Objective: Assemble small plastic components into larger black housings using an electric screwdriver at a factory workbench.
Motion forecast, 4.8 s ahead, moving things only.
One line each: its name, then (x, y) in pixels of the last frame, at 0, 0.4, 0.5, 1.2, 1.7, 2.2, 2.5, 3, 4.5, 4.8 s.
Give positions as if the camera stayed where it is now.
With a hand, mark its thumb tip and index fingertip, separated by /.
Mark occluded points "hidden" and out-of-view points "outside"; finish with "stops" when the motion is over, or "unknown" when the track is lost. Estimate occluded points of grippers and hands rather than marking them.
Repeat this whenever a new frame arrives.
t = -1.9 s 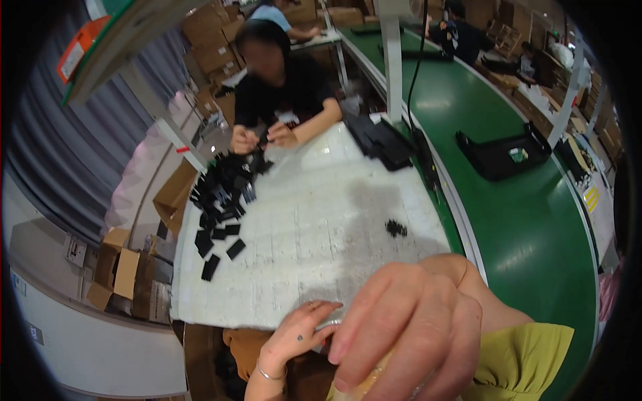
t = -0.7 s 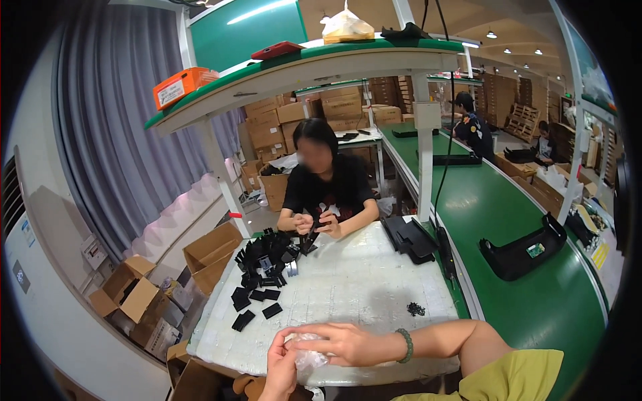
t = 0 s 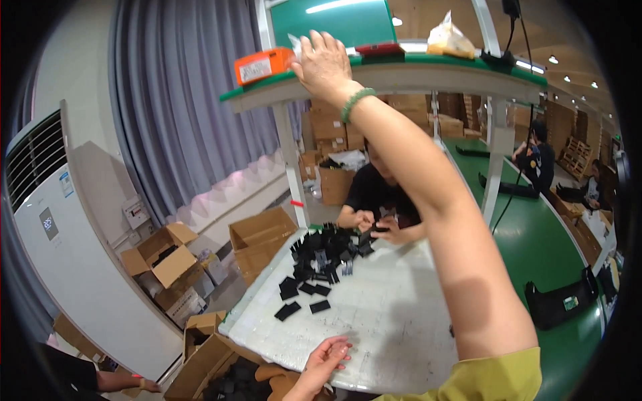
black plastic housing: (472, 256) (472, 256) (472, 256) (426, 310) (299, 348) (295, 338) (299, 320) (316, 325) (290, 323) (304, 275)
small black plastic cover plate: hidden hidden hidden hidden hidden (319, 256) (367, 301) (385, 331) hidden hidden
left hand: (343, 346)/(345, 338) (358, 370)/(361, 357) (360, 372)/(363, 360) (391, 347)/(388, 304) (279, 354)/(289, 340) (278, 340)/(296, 330) (288, 323)/(290, 310) (309, 338)/(312, 314) (299, 327)/(265, 311) outside
right hand: (293, 70)/(302, 53) (412, 289)/(417, 289) (446, 263)/(449, 260) (440, 302)/(432, 304) (318, 354)/(312, 352) (323, 254)/(323, 250) (362, 297)/(360, 294) (388, 336)/(380, 324) (317, 300)/(307, 290) (333, 273)/(327, 262)

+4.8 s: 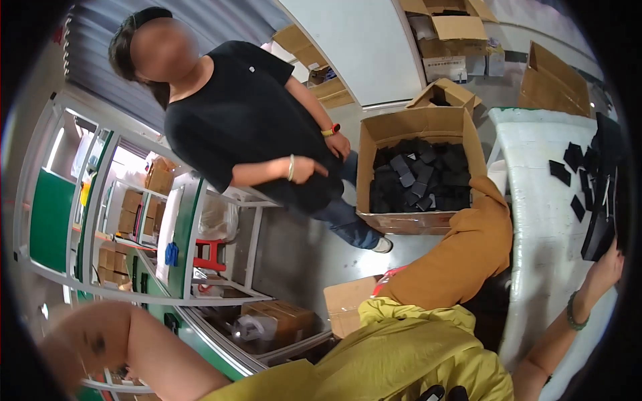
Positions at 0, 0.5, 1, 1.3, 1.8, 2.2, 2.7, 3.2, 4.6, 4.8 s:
black plastic housing: (604, 188) (576, 195) (578, 208) (574, 212) (580, 216) (582, 215) (580, 218) (576, 214) (581, 216) (582, 216)
left hand: (305, 156)/(302, 93) (447, 149)/(454, 142) (557, 216)/(571, 224) (569, 216)/(578, 214) (579, 218)/(584, 215) (582, 218)/(588, 215) (570, 217)/(571, 203) (564, 218)/(567, 211) (579, 227)/(586, 227) (578, 226)/(587, 229)
right hand: (610, 222)/(614, 206) (594, 223)/(600, 206) (586, 237)/(596, 222) (576, 236)/(589, 227) (579, 241)/(594, 230) (578, 244)/(592, 230) (586, 241)/(599, 231) (581, 237)/(595, 228) (576, 244)/(597, 223) (577, 243)/(598, 224)

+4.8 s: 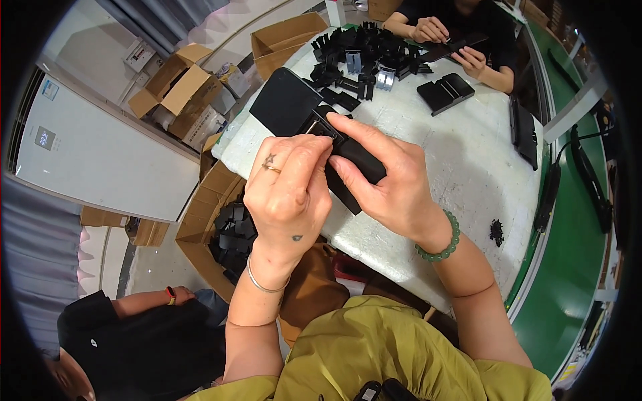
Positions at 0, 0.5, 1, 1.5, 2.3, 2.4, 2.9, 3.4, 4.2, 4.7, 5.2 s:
black plastic housing: (319, 130) (318, 134) (418, 227) stops
black plastic housing: hidden hidden hidden hidden (411, 96) (313, 106) (238, 152) (266, 135) (261, 147) stops
black electric screwdriver: (549, 193) (549, 193) (549, 193) (548, 191) (551, 180) (553, 201) (565, 215) (573, 239) (573, 223) (564, 255) (553, 248)
left hand: (317, 150)/(323, 140) (311, 158)/(325, 141) (372, 261)/(400, 216) (441, 186)/(454, 175) (361, 65)/(373, 60) (284, 79)/(296, 73) (227, 123)/(210, 111) (280, 124)/(284, 101) (472, 214)/(481, 197) (489, 224)/(490, 218) (418, 184)/(444, 169)
right hand: (338, 160)/(335, 114) (340, 162)/(334, 118) (456, 211)/(454, 190) (543, 187)/(557, 193) (536, 189)/(534, 196) (553, 199)/(556, 202) (571, 201)/(569, 192) (580, 224)/(582, 206) (572, 209)/(575, 190) (575, 265)/(590, 238) (562, 262)/(580, 227)

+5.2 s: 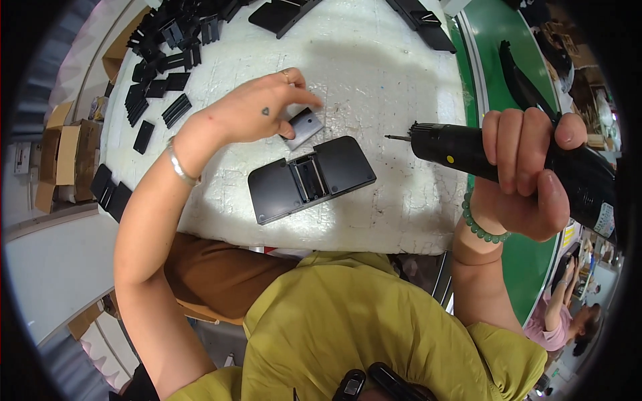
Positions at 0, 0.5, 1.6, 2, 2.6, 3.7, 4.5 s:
black plastic housing: (311, 179) (311, 179) (314, 177) (317, 183) (323, 182) (325, 171) (337, 169)
small black plastic cover plate: (303, 127) (295, 153) (308, 176) (311, 183) (319, 185) (318, 169) (329, 160)
black electric screwdriver: (517, 163) (476, 157) (461, 152) (463, 156) (473, 171) (398, 221) (396, 179)
left hand: (292, 126)/(317, 93) (298, 157)/(306, 134) (299, 168)/(317, 145) (304, 175)/(309, 128) (316, 210)/(295, 169) (325, 177)/(318, 147) (334, 175)/(327, 147)
right hand: (541, 193)/(567, 139) (534, 194)/(549, 127) (528, 193)/(539, 125) (530, 198)/(541, 130) (529, 219)/(551, 147) (392, 232)/(387, 116) (305, 187)/(312, 154)

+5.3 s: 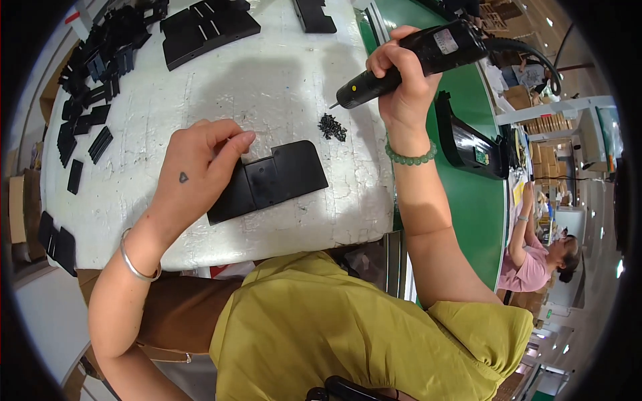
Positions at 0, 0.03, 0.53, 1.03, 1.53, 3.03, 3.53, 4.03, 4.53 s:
black plastic housing: (266, 182) (266, 182) (266, 182) (266, 182) (266, 182) (265, 177) (276, 175) (278, 176) (292, 174)
small black plastic cover plate: (264, 181) (264, 181) (264, 181) (264, 181) (264, 181) (270, 175) (276, 173) (280, 174) hidden
black electric screwdriver: (413, 63) (413, 64) (411, 64) (413, 69) (459, 93) (430, 124) (359, 215) (343, 226) (333, 241)
left hand: (252, 160)/(243, 139) (248, 163)/(240, 145) (313, 120)/(308, 114) (315, 126)/(312, 112) (324, 120)/(323, 109) (248, 174)/(242, 88) (267, 181)/(256, 152) (273, 182)/(259, 157) (282, 183)/(269, 157)
right hand: (390, 49)/(394, 37) (388, 49)/(392, 37) (388, 52)/(387, 34) (392, 56)/(392, 40) (451, 80)/(450, 53) (428, 137)/(419, 57) (357, 249)/(356, 164) (323, 257)/(337, 204) (302, 269)/(337, 217)

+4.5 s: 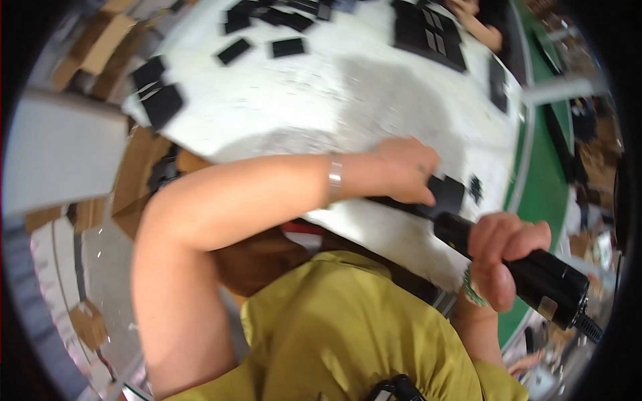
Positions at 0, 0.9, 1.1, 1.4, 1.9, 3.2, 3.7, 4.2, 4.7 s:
black plastic housing: (421, 197) (474, 139) (458, 149) (369, 57) (198, 46) stops
black plastic housing: (156, 92) (156, 92) (156, 92) (156, 92) (160, 92) (497, 111) stops
black electric screwdriver: (512, 266) (525, 181) (516, 188) (472, 178) (485, 180) (540, 202) (561, 206) (544, 192) (563, 226)
black plastic housing: (429, 44) (429, 44) (429, 44) (429, 44) (429, 44) (435, 61) (426, 101) (411, 213) (406, 212)
left hand: (424, 202)/(421, 174) outside/(457, 70) (343, 2)/(387, 57) (320, 81)/(324, 77) (151, 63)/(131, 68) (420, 84)/(439, 36) (397, 115)/(419, 73) (385, 216)/(425, 173) (454, 191)/(455, 177)
right hand: (494, 272)/(511, 254) (494, 189)/(496, 135) (487, 203)/(491, 145) (464, 175)/(459, 133) (480, 170)/(474, 139) (546, 191)/(543, 168) (568, 190)/(569, 169) (546, 169)/(548, 156) (568, 231)/(586, 195)

